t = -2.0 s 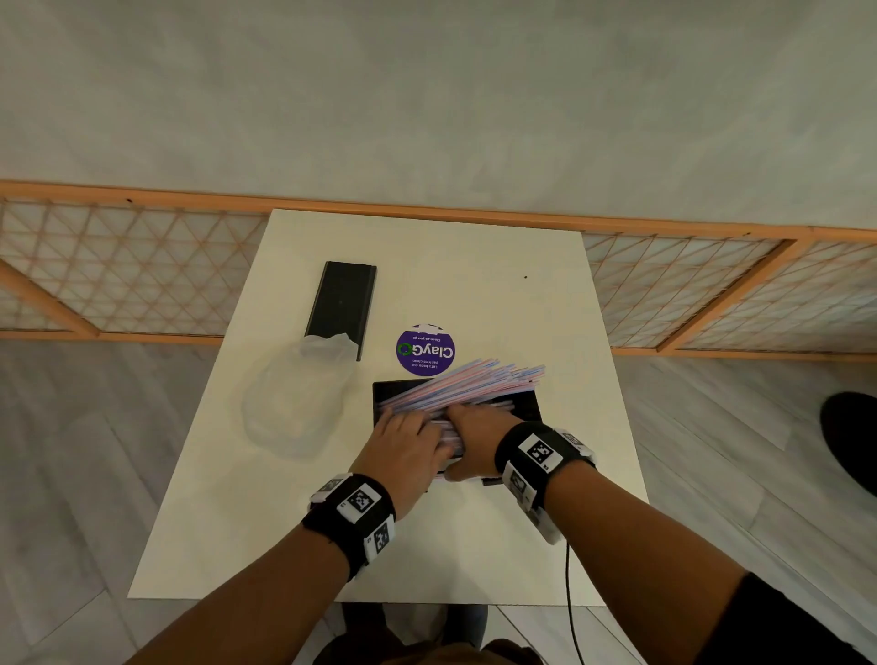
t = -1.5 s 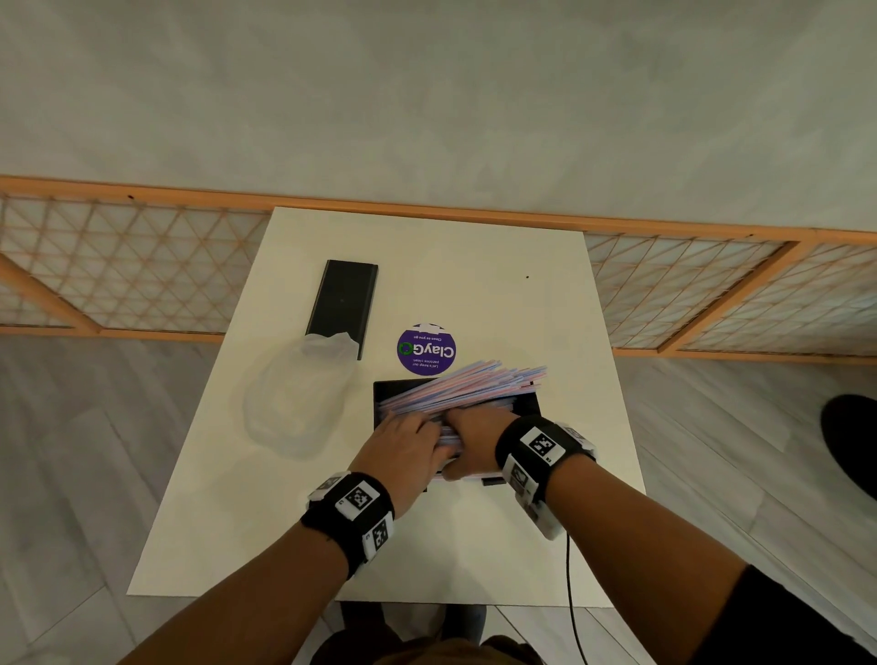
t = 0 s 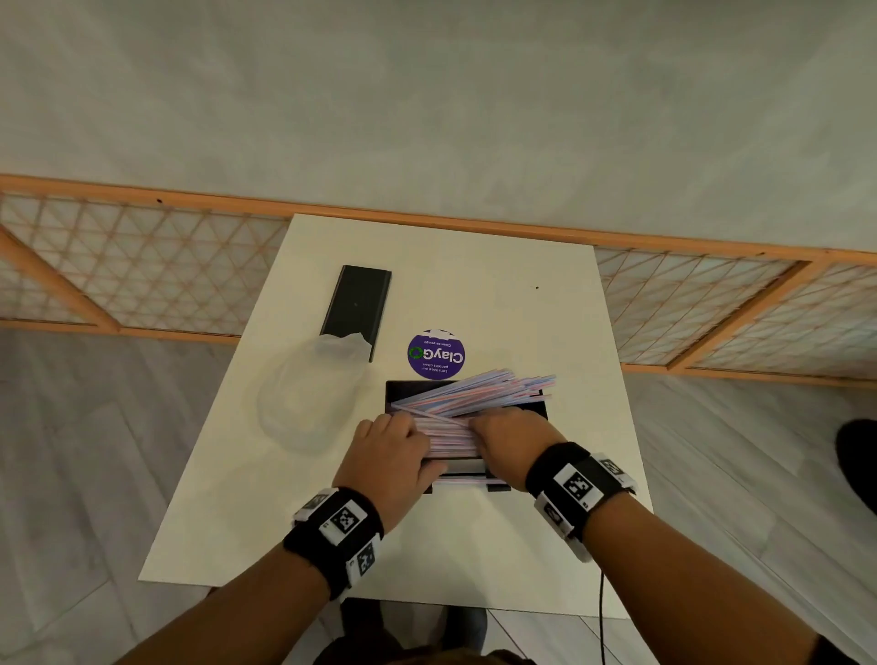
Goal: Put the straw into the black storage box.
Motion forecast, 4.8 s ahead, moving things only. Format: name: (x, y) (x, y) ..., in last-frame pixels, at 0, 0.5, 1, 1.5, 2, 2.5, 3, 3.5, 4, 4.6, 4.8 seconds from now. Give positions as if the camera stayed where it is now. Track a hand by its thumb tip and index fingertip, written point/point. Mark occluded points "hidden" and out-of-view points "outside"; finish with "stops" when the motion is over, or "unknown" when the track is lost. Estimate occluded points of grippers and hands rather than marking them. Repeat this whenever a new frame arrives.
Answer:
left hand: (440, 461)/(421, 460) (420, 469)/(420, 448) (420, 453)/(426, 451) (427, 466)/(422, 453) (429, 460)/(416, 448) (426, 438)/(422, 436) (440, 446)/(429, 436) (444, 454)/(437, 441) (443, 455)/(431, 432) (440, 451)/(428, 460) (442, 454)/(422, 457)
right hand: (479, 436)/(476, 438) (453, 433)/(440, 428) (488, 439)/(472, 398) (477, 421)/(469, 415) (486, 431)/(464, 418) (491, 426)/(479, 427) (486, 434)/(481, 432) (465, 434)/(471, 440) (469, 434)/(462, 435) (474, 406)/(463, 399) (469, 411)/(462, 403)

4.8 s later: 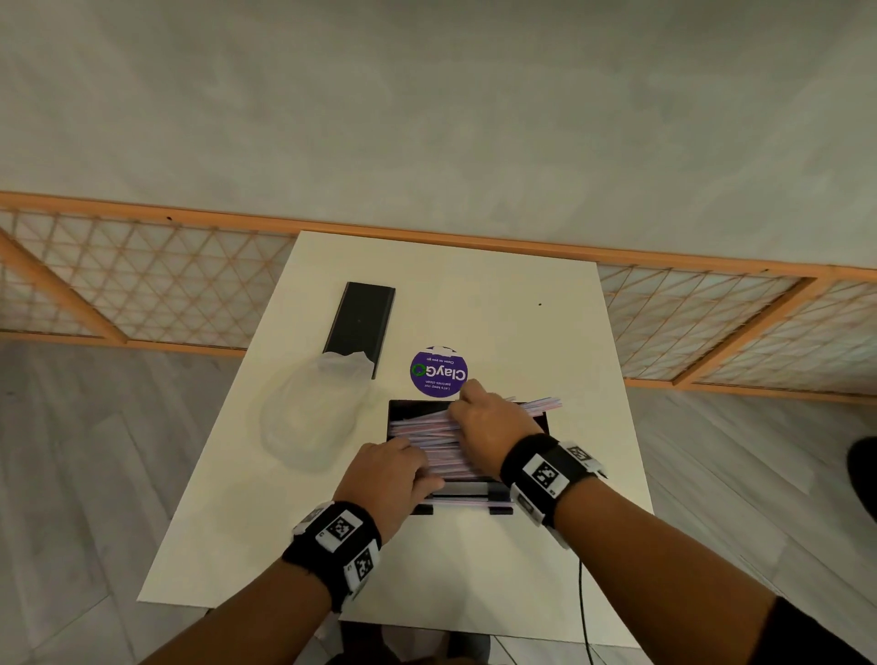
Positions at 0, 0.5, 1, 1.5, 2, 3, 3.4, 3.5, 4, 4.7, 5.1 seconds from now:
left hand: (443, 476)/(423, 478) (442, 475)/(420, 473) (443, 476)/(419, 469) (441, 478)/(413, 460) (441, 465)/(428, 444) (448, 473)/(432, 472) (448, 472)/(431, 471) (448, 472)/(430, 471) (446, 480)/(417, 457) (448, 472)/(444, 450) (448, 467)/(442, 449)
right hand: (470, 431)/(463, 424) (459, 443)/(452, 435) (464, 462)/(456, 448) (468, 459)/(461, 453) (502, 464)/(479, 461) (482, 422)/(474, 408) (475, 425)/(479, 418) (484, 419)/(483, 410) (513, 438)/(502, 426) (479, 428)/(472, 418) (489, 420)/(478, 407)

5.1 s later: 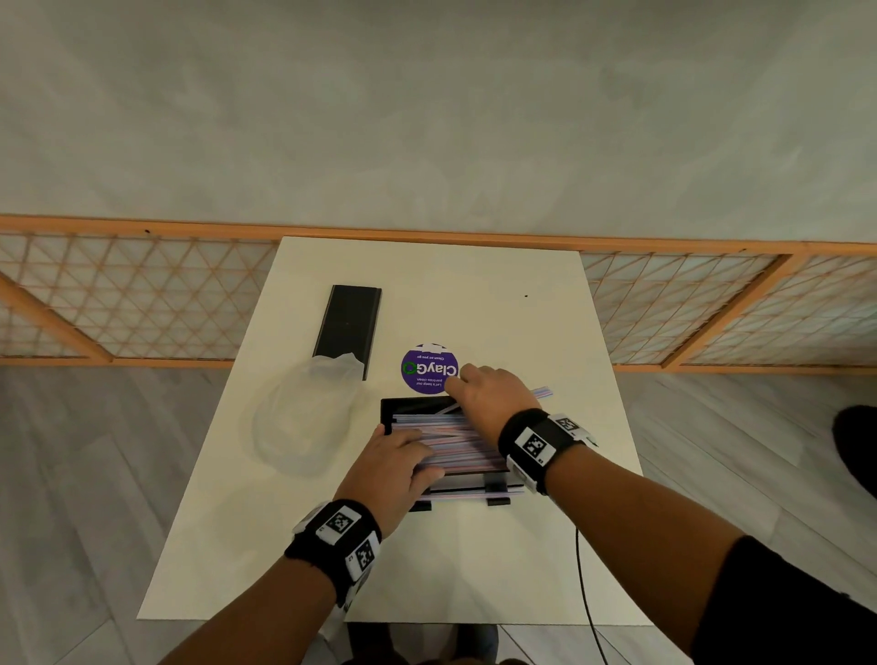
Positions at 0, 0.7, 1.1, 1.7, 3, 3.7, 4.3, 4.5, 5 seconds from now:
left hand: (441, 462)/(435, 444) (441, 461)/(432, 452) (442, 465)/(423, 418) (439, 471)/(441, 462) (435, 466)/(436, 467) (438, 469)/(423, 458) (437, 468)/(422, 446) (439, 470)/(423, 449) (460, 421)/(412, 421)
right hand: (480, 413)/(469, 401) (478, 404)/(458, 390) (508, 366)/(504, 370) (523, 407)/(507, 387) (496, 451)/(476, 454) (488, 452)/(460, 453) (495, 442)/(484, 444) (496, 435)/(481, 436) (497, 439)/(516, 453)

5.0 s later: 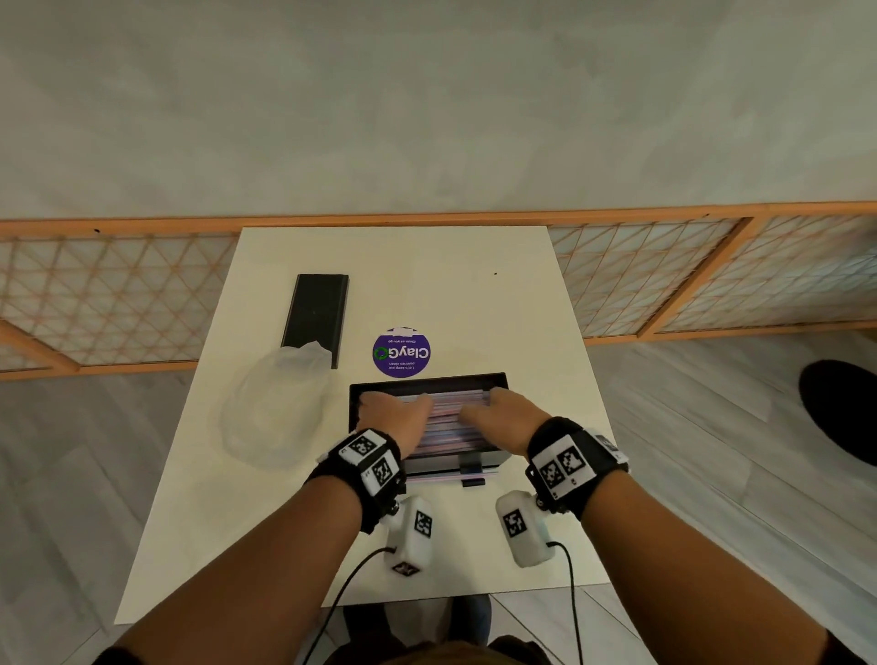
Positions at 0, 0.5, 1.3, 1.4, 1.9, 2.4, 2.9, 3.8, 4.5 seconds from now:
bunch of pink and blue straws: (440, 422) (435, 422) (419, 421) (417, 420) (421, 417) (420, 413) (420, 410) (422, 417) (417, 421)
left hand: (427, 401)/(382, 404) (418, 402)/(386, 401) (436, 457)/(414, 429) (436, 458)/(416, 428) (436, 455)/(415, 424) (438, 449)/(420, 417) (437, 451)/(419, 420) stops
right hand: (463, 415)/(482, 427) (460, 410)/(475, 414) (428, 434)/(430, 430) (423, 446)/(425, 434) (400, 443)/(406, 433) (408, 438)/(416, 429) (407, 435)/(412, 431) (423, 432)/(429, 408) (400, 442)/(418, 421)

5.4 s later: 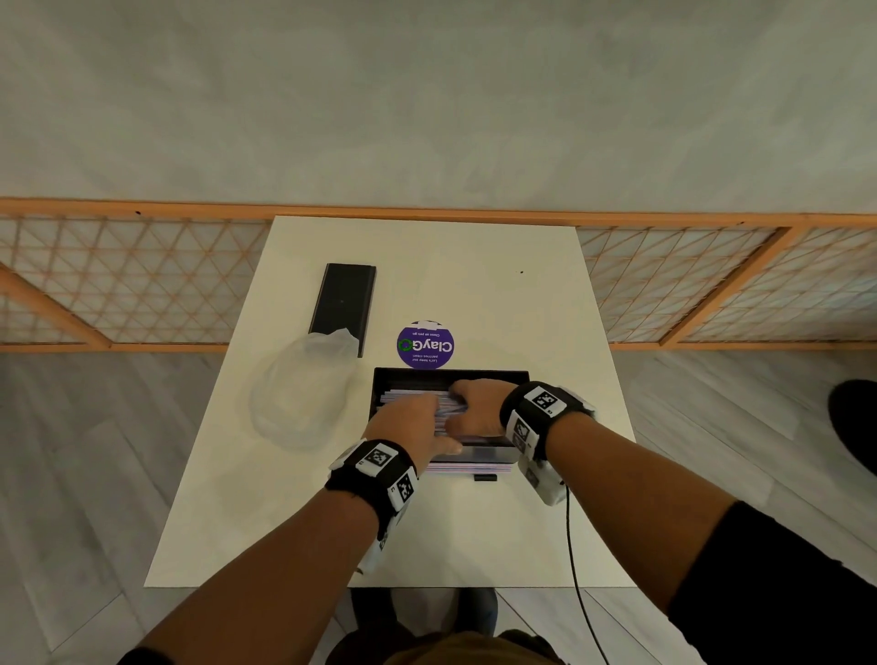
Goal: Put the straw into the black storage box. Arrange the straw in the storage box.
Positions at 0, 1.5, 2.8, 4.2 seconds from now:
left hand: (461, 445)/(437, 411) (431, 422)/(414, 401) (393, 450)/(408, 447) (401, 441)/(407, 441)
right hand: (448, 427)/(455, 406) (483, 416)/(471, 411) (504, 467)/(502, 465) (496, 452)/(504, 454)

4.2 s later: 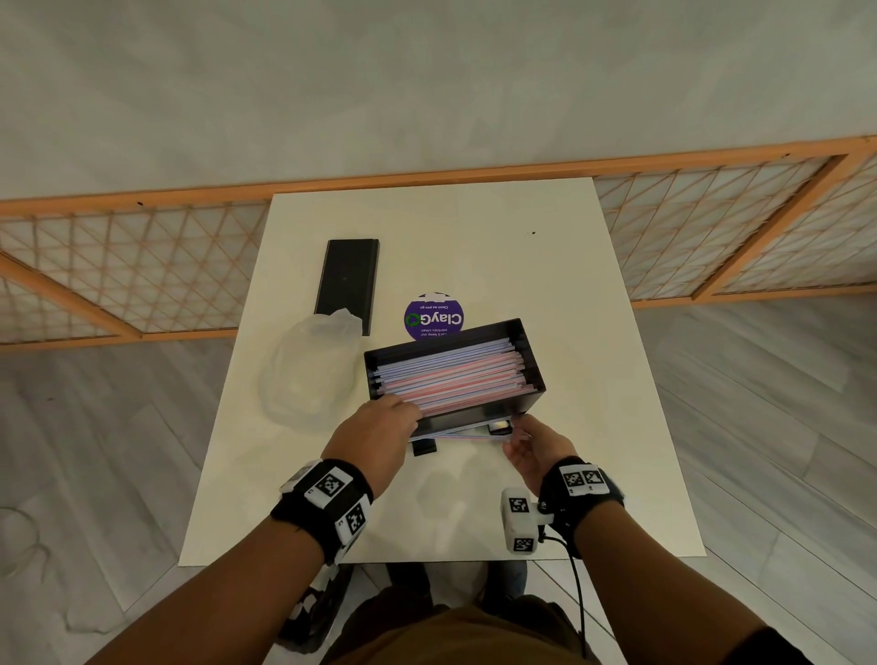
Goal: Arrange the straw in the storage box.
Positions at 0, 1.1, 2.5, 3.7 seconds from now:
left hand: (406, 422)/(414, 421) (404, 467)/(406, 472) (377, 398)/(375, 363) (379, 395)/(374, 360)
right hand: (510, 427)/(518, 428) (519, 428)/(524, 429) (425, 394)/(417, 364) (455, 373)/(453, 373)

